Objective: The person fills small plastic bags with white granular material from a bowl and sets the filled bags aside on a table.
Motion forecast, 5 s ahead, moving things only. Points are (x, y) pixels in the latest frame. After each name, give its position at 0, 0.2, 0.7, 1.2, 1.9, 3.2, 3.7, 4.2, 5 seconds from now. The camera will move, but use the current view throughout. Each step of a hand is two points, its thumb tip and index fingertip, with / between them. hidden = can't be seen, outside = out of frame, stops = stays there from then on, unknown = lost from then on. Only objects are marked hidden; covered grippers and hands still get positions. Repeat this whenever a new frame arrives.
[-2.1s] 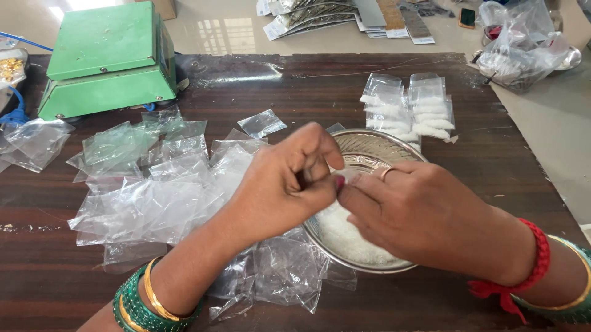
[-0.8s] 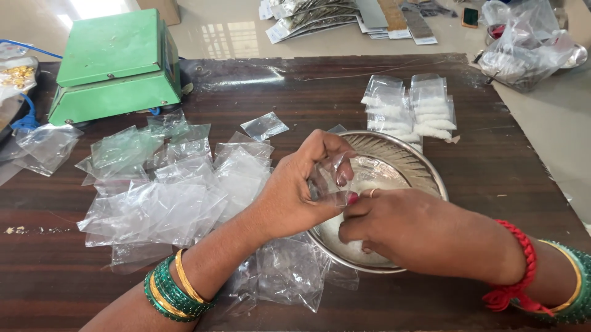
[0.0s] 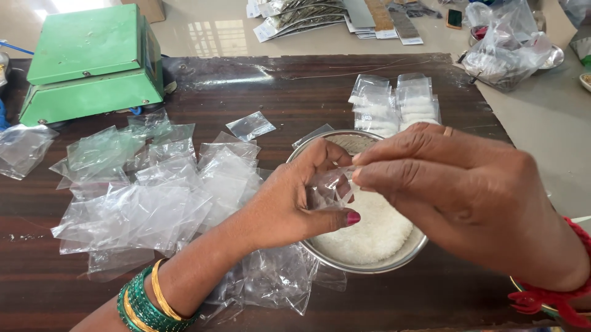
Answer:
small clear plastic bag: (330, 189) (330, 193) (332, 197) (320, 177) (324, 183) (337, 156) (333, 158) (345, 162) (434, 127)
left hand: (357, 221)/(347, 169) (356, 225)/(346, 173) (352, 232)/(346, 183) (339, 214)/(345, 162) (340, 220)/(347, 164) (315, 154)/(301, 156) (321, 160)/(321, 161) (332, 200)/(339, 133) (225, 126)/(221, 97)
right hand: (380, 190)/(364, 170) (372, 197)/(356, 179) (363, 194)/(348, 176) (381, 224)/(361, 206) (372, 174)/(358, 159) (362, 167)/(368, 173) (351, 165)/(337, 158) (370, 156)/(367, 148) (455, 119)/(457, 70)

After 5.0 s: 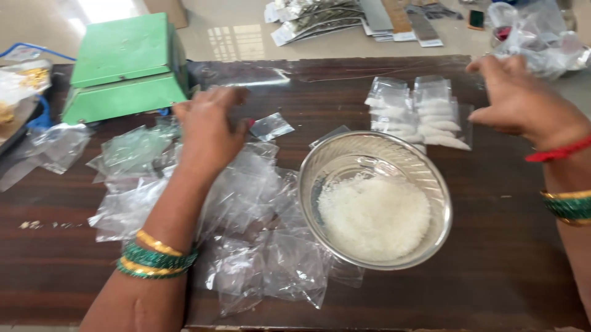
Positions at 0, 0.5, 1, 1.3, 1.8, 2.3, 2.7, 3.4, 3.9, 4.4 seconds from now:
small clear plastic bag: (271, 126) (271, 126) (344, 126) (345, 157) (346, 167) (346, 169) (346, 175) (346, 165) (349, 177) (337, 177)
left hand: (246, 125)/(243, 96) (251, 136)/(262, 133) (323, 140)/(328, 137) (341, 162)/(340, 138) (348, 188)/(339, 186) (355, 189)/(320, 182) (340, 180)/(336, 181) (337, 167)/(328, 171) (362, 196)/(347, 172) (350, 194)/(348, 166)
right hand: (475, 119)/(477, 69) (375, 166)/(357, 156) (370, 156)/(354, 138) (368, 177)/(366, 172) (357, 205)/(359, 165) (370, 185)/(364, 176) (369, 211)/(368, 205) (373, 212)/(354, 182) (380, 215)/(356, 187) (368, 221)/(345, 198)

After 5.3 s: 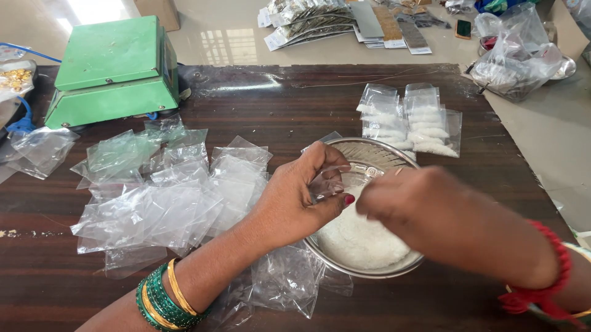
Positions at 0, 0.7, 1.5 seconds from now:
small clear plastic bag: (326, 185) (338, 200) (340, 205)
left hand: (347, 200)/(341, 170) (355, 222)/(351, 171) (362, 229)/(357, 164)
right hand: (378, 216)/(365, 212) (370, 195)/(356, 182) (370, 202)/(356, 191)

